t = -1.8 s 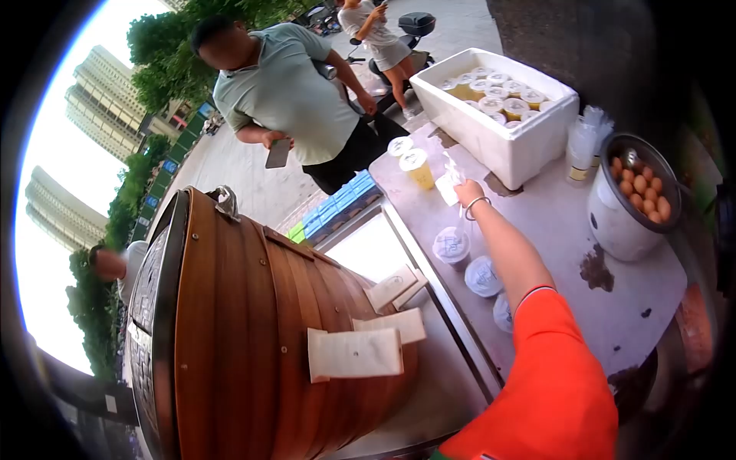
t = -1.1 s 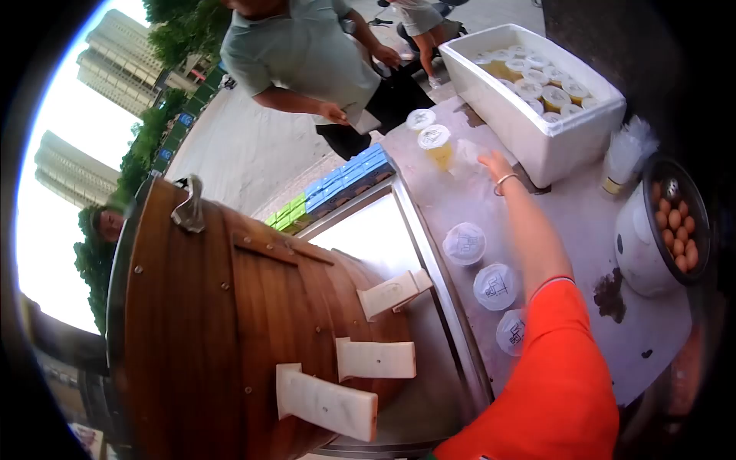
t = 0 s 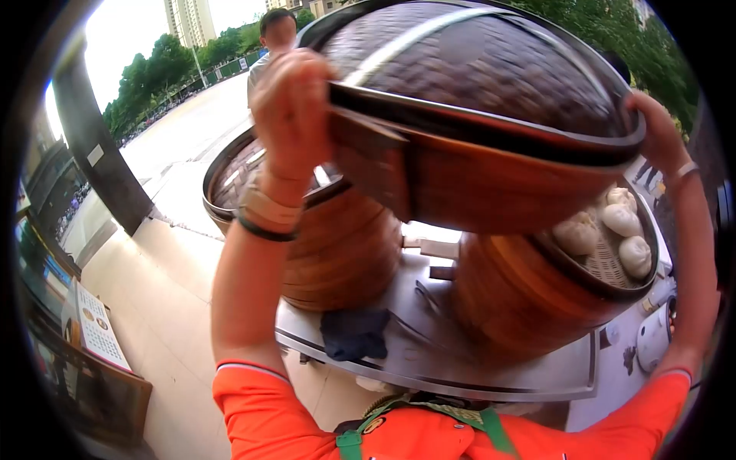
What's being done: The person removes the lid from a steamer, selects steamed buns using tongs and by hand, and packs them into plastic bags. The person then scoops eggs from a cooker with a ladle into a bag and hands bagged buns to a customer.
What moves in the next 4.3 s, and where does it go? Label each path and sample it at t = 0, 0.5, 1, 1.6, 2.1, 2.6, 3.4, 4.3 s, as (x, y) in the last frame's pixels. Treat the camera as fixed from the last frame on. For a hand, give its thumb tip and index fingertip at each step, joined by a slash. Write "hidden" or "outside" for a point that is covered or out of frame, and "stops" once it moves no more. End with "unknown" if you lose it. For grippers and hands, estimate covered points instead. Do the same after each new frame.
woven steamer lid with top tier: (471, 98) (290, 136) (303, 116) stops
steamer tray of round buns: (581, 247) (581, 247) (581, 247) (571, 225) (630, 270) (658, 402) (599, 407) (607, 405)
sealed cup of dark drink: (608, 280) (608, 280) (608, 280) (608, 280) (608, 280) (608, 280) (608, 280) (618, 294)
left hand: (317, 70)/(327, 82) (182, 161)/(185, 162) (268, 235)/(274, 219) (457, 160)/(461, 150) (529, 135)/(532, 133) (638, 340)/(640, 335) (608, 359)/(614, 353) (612, 298)/(612, 278)
right hand: (627, 100)/(627, 107) (366, 92)/(371, 99) (515, 342)/(525, 258) (662, 271)/(654, 270) (701, 293)/(698, 291) unknown

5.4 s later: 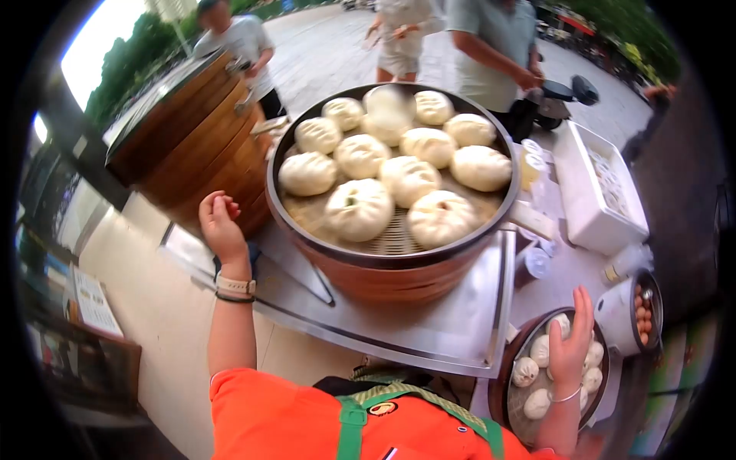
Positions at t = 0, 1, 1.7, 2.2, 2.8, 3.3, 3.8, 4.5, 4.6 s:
clear plastic bag: hidden (277, 341) (325, 345) (399, 328) (364, 314) (424, 320) (478, 166) (584, 183) (562, 237)
oval steamed bun: (481, 168) (481, 168) (481, 168) (481, 168) (481, 168) (481, 168) (480, 166) (552, 159) (539, 233)
left hand: (217, 203)/(224, 198) (262, 347)/(265, 353) (303, 367)/(297, 362) (305, 375)/(317, 353) (315, 283)/(321, 264) (321, 313)/(328, 328) (355, 275)/(374, 247) (332, 329)/(346, 310) (346, 334)/(368, 305)
right hand: (563, 327)/(581, 294) (468, 313)/(476, 293) (319, 370)/(330, 368) (455, 305)/(450, 317) (371, 311)/(379, 295) (494, 289)/(485, 284) (498, 197)/(506, 153) (560, 168)/(548, 142) (554, 253)/(513, 182)

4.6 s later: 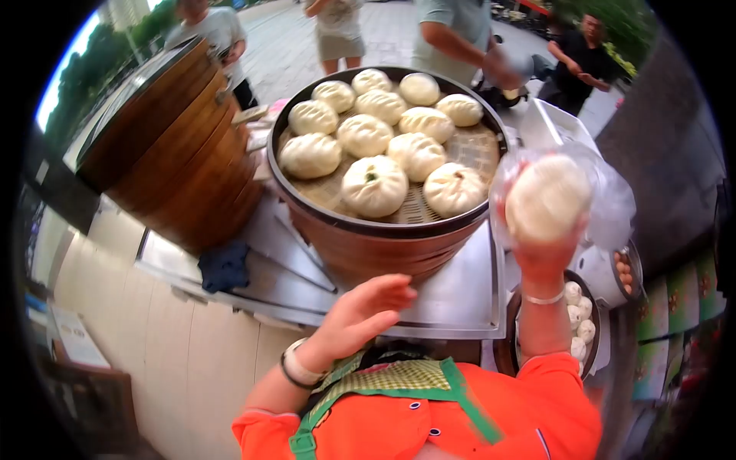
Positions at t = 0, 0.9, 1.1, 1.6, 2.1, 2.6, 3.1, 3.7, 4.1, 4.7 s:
steamer tray of oval buns: (386, 149) (386, 149) (386, 149) (395, 155) (386, 149) (544, 248) (570, 338) (555, 332) (559, 334) (561, 333)
metal tongs: (293, 259) (293, 259) (293, 259) (586, 159) (585, 154) (659, 302) (609, 420) (600, 412) (616, 400) (636, 373)
clear plastic bag: (569, 201) (258, 278) (257, 275) (263, 277) stops
oval steamed bun: (547, 199) (267, 282) stops
left hand: (391, 318)/(405, 285) (217, 257)/(215, 254) (215, 258)/(212, 253) (266, 152)/(272, 123) (283, 109)/(291, 112) (471, 143)/(475, 135) (559, 262)/(561, 259) (541, 260)/(545, 254) (534, 268)/(536, 265) (524, 282)/(527, 275)
right hand: (584, 210)/(535, 154) (307, 285)/(300, 255) (300, 277)/(300, 246) (527, 192)/(545, 197) (539, 171)/(544, 176) (646, 298)/(646, 294) (603, 408)/(605, 408) (591, 399)/(592, 399) (603, 387)/(601, 387) (615, 374)/(613, 375)

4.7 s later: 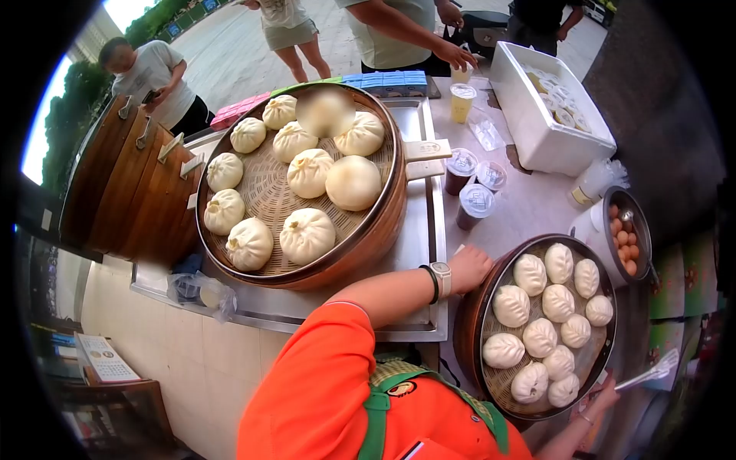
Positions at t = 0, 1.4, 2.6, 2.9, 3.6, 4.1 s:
steamer tray of oval buns: (545, 328) (478, 316) stops
steamer tray of stuffed buns: (299, 184) (299, 184) (299, 184) (288, 189) (307, 169) (520, 268)
metal tongs: (638, 377) (306, 112) (270, 112) (348, 66) hidden hidden
left hand: (482, 274)/(486, 266) (141, 221)/(150, 196) (201, 212)/(198, 186) (205, 208)/(202, 184) (194, 164)/(193, 157) (292, 112)/(313, 102)
right hand: (612, 376)/(612, 375) (362, 163)/(382, 118) (326, 129)/(315, 95) (390, 123)/(412, 106) (496, 112)/(496, 120) (673, 408)/(668, 386)

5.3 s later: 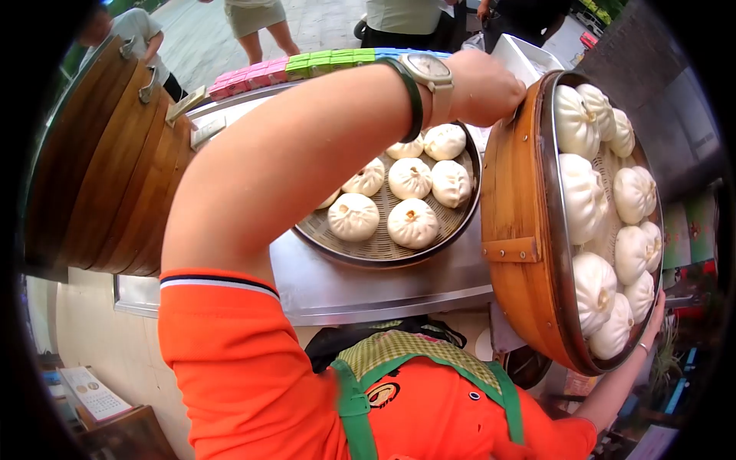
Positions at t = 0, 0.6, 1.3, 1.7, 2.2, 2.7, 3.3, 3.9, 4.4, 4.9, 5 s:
steamer tray of stuffed buns: (587, 219) (595, 284) (606, 258) (596, 249) stops
metal tongs: hidden (653, 362) (682, 325) (484, 96) (349, 107) (375, 93) (378, 218) (380, 217) (374, 215) stops
round steamed bun: hidden (323, 107) (323, 107) (323, 107) (323, 107) (340, 77) (336, 218) (335, 217) (331, 215) stops
left hand: (494, 102)/(501, 95) (576, 196)/(574, 192) (570, 189)/(573, 182) (457, 260)/(470, 236) (310, 293)/(312, 260) (302, 277)/(305, 246) (298, 238)/(290, 226) (305, 225)/(300, 214) stops
right hand: (660, 289)/(650, 284) (638, 349)/(634, 351) (654, 329)/(655, 333) (533, 145)/(538, 112) (386, 129)/(396, 107) (402, 122)/(411, 128) (442, 227)/(415, 185) (437, 227)/(417, 184) (433, 223)/(416, 185) (441, 228)/(418, 186) (440, 227)/(417, 186)

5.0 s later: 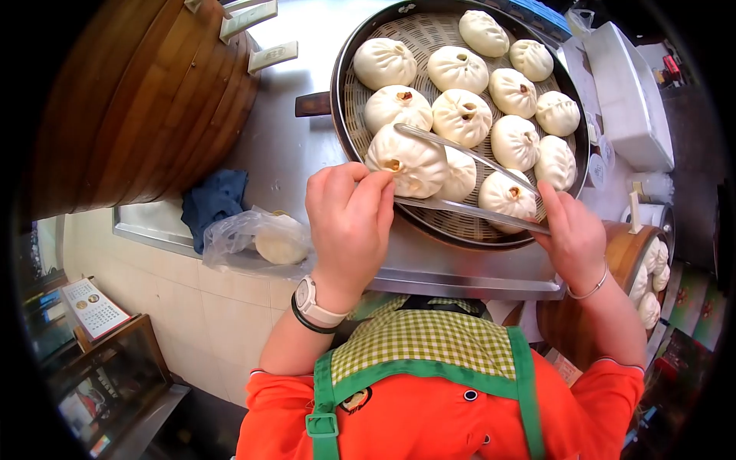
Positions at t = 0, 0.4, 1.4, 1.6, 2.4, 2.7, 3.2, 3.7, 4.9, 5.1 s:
metal tongs: (469, 184) (470, 185) (347, 279) (295, 259) (273, 119) (172, 148) (155, 127) (47, 205) (80, 319) (154, 290)
clear plastic bag: (255, 239) (255, 239) (260, 238) (263, 236) (264, 217) (241, 218) (196, 247) (81, 212) (139, 81) hidden
round steamed bun: (407, 161) (409, 161) (290, 262) (259, 237) (255, 224) (229, 217) (203, 242) (95, 208) (149, 80) hidden
left hand: (385, 187)/(387, 176) (393, 184)/(392, 174) (207, 245)/(205, 237) (203, 250)/(211, 251) (180, 235)/(186, 221) (221, 277)/(214, 240) (128, 276)/(137, 268) (60, 207)/(64, 206) (113, 96)/(120, 91) (110, 109)/(116, 104)
right hand: (539, 230)/(544, 181) (542, 234)/(547, 183) (412, 345)/(423, 297) (351, 322)/(357, 279) (267, 216)/(297, 194) (193, 271)/(198, 223) (198, 292)/(197, 208) (140, 227)/(149, 157) (123, 272)/(126, 252) (168, 271)/(187, 258)

